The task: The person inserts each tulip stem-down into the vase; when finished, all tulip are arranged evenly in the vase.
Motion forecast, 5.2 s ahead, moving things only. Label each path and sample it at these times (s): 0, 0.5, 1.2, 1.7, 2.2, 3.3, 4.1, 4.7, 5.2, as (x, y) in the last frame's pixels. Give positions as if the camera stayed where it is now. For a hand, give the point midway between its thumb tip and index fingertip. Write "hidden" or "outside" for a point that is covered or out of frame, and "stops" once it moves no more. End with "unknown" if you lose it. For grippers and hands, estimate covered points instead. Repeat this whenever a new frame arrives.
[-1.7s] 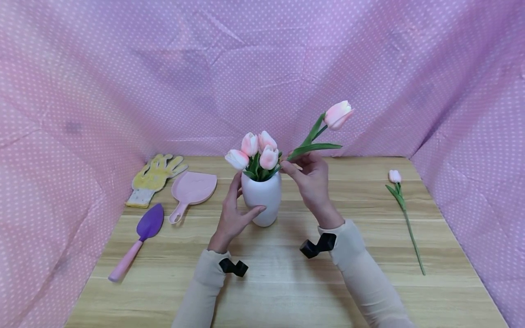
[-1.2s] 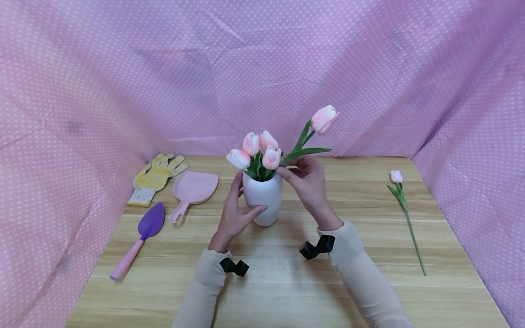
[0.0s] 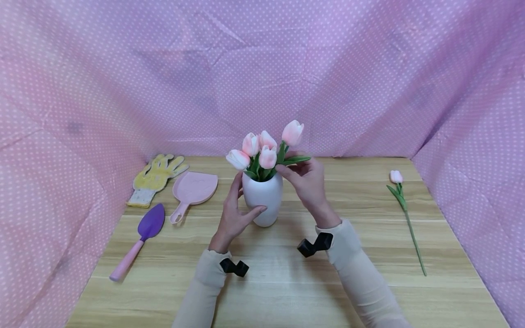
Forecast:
right hand: (277, 162) (277, 165) (319, 160) (361, 163) (397, 167) (411, 195) (405, 208) (408, 212) (399, 211)

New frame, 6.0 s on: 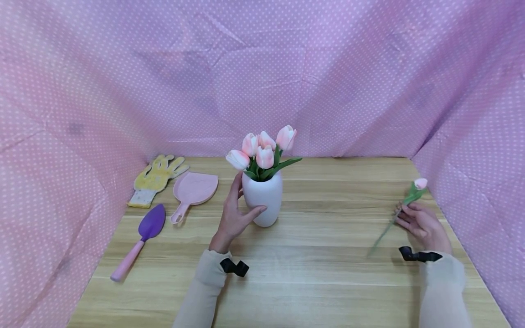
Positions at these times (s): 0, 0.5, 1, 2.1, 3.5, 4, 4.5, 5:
pink tulip with green stem: (402, 206) (399, 203) (402, 197) (410, 177) (378, 155) (357, 149) (332, 148) (321, 155)
right hand: (405, 207) (402, 206) (406, 197) (414, 174) (374, 153) (350, 147) (319, 149) (306, 157)

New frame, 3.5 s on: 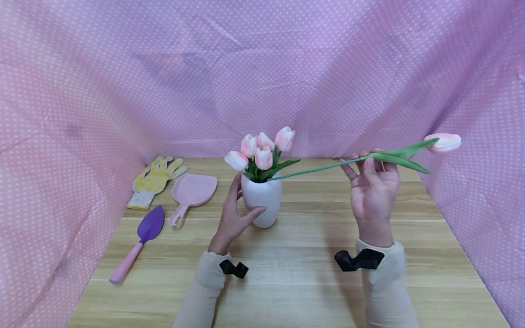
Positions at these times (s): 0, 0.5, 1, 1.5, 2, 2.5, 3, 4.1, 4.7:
pink tulip with green stem: (373, 157) (353, 151) (329, 149) (317, 156) (303, 162) (292, 161) (283, 159) (277, 162) hidden
right hand: (372, 153) (348, 148) (317, 150) (304, 157) (296, 162) (285, 168) (281, 172) (278, 157) unknown

